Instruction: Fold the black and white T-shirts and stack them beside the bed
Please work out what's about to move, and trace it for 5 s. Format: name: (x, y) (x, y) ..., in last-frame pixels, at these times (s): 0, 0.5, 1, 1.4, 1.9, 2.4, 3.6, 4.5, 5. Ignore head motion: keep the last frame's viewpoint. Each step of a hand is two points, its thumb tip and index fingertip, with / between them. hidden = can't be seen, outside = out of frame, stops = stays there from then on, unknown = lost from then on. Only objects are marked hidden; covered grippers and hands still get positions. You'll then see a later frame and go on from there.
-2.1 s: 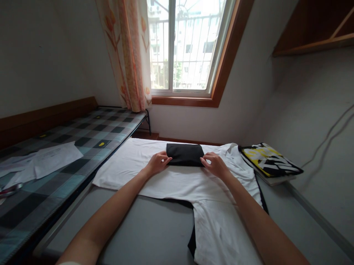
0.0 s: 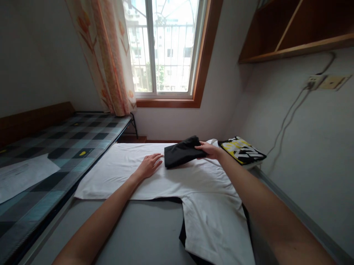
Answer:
folded black T-shirt: (184, 152) (252, 123) (245, 137) (240, 147) (246, 150) stops
white T-shirt: (171, 178) (171, 178) (171, 178) (171, 178) (171, 178) (171, 178) (171, 178) (175, 169) (174, 157)
unfolded black T-shirt: (183, 235) (183, 235) (183, 235) (183, 235) (183, 235) (183, 235) (183, 235) (188, 231) (202, 210)
left hand: (161, 162)/(164, 156) (161, 162)/(163, 158) (161, 162)/(163, 161) (161, 162)/(163, 161) (161, 163)/(163, 161) (158, 163)/(158, 156) (123, 188)/(128, 170) (117, 184)/(119, 172) (125, 167)/(125, 158)
right hand: (194, 148)/(192, 144) (259, 129)/(261, 123) unknown

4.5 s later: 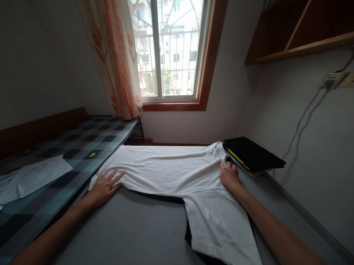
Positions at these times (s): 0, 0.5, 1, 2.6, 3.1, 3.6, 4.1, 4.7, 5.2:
white T-shirt: (177, 172) (176, 161) (176, 158) (175, 157) (174, 159) stops
unfolded black T-shirt: (188, 236) (204, 218) (204, 208) (207, 199) (208, 220) stops
left hand: (121, 185)/(124, 173) (130, 169)/(130, 160) (120, 165)/(128, 159) (120, 159)/(122, 158) (105, 171)/(115, 165) (99, 171)/(108, 166) (99, 173)/(108, 166) (104, 173)/(111, 168) (142, 177)/(145, 169)
right hand: (223, 170)/(220, 164) (214, 155)/(212, 154) (215, 154)/(216, 147) unknown

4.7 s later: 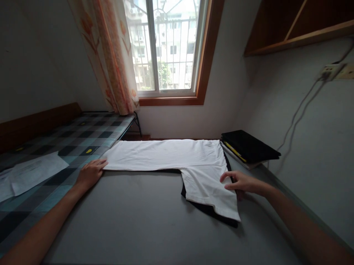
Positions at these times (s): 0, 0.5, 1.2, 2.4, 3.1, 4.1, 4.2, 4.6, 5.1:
left hand: (101, 169)/(108, 163) (140, 172)/(143, 164) (153, 169)/(155, 169) (150, 169)/(155, 168) (150, 169)/(155, 168) (119, 166)/(126, 165) (119, 166)/(123, 165) stops
right hand: (223, 186)/(220, 183) (212, 158)/(210, 152) (213, 161)/(212, 156) stops

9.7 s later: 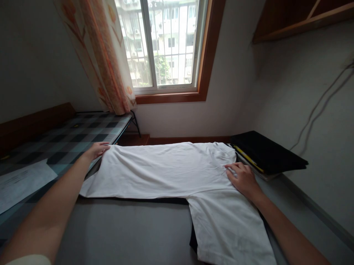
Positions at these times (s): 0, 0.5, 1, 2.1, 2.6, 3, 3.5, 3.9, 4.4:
white T-shirt: (174, 172) (174, 171) (174, 169) (173, 167) (173, 170) (173, 170) (165, 166) (162, 168) (162, 167)
left hand: (113, 148)/(112, 144) (103, 162)/(106, 155) (88, 174)/(90, 168) (188, 207)/(198, 199) (197, 219)/(205, 207) (195, 210)/(200, 212) (190, 173)/(191, 179) (187, 171)/(187, 155) (183, 170)/(186, 170)
right hand: (228, 170)/(224, 167) (227, 170)/(224, 166) (227, 170)/(224, 167) (238, 168)/(231, 163) (232, 170)/(229, 168) (232, 170)/(228, 168) (231, 169)/(228, 168) (228, 168)/(223, 165) (225, 171)/(223, 166)

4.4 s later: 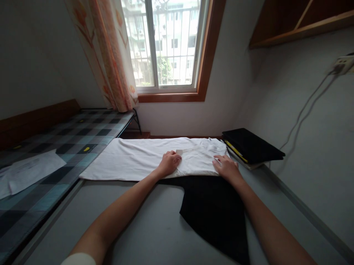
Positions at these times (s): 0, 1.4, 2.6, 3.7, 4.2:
left hand: (178, 160)/(181, 160) (185, 168)/(185, 156) (181, 163)/(179, 154) (182, 168)/(179, 165) (178, 173)/(180, 168)
right hand: (215, 161)/(214, 158) (217, 163)/(212, 162) (207, 154)/(207, 148) (221, 159)/(220, 157) (221, 161)/(218, 159)

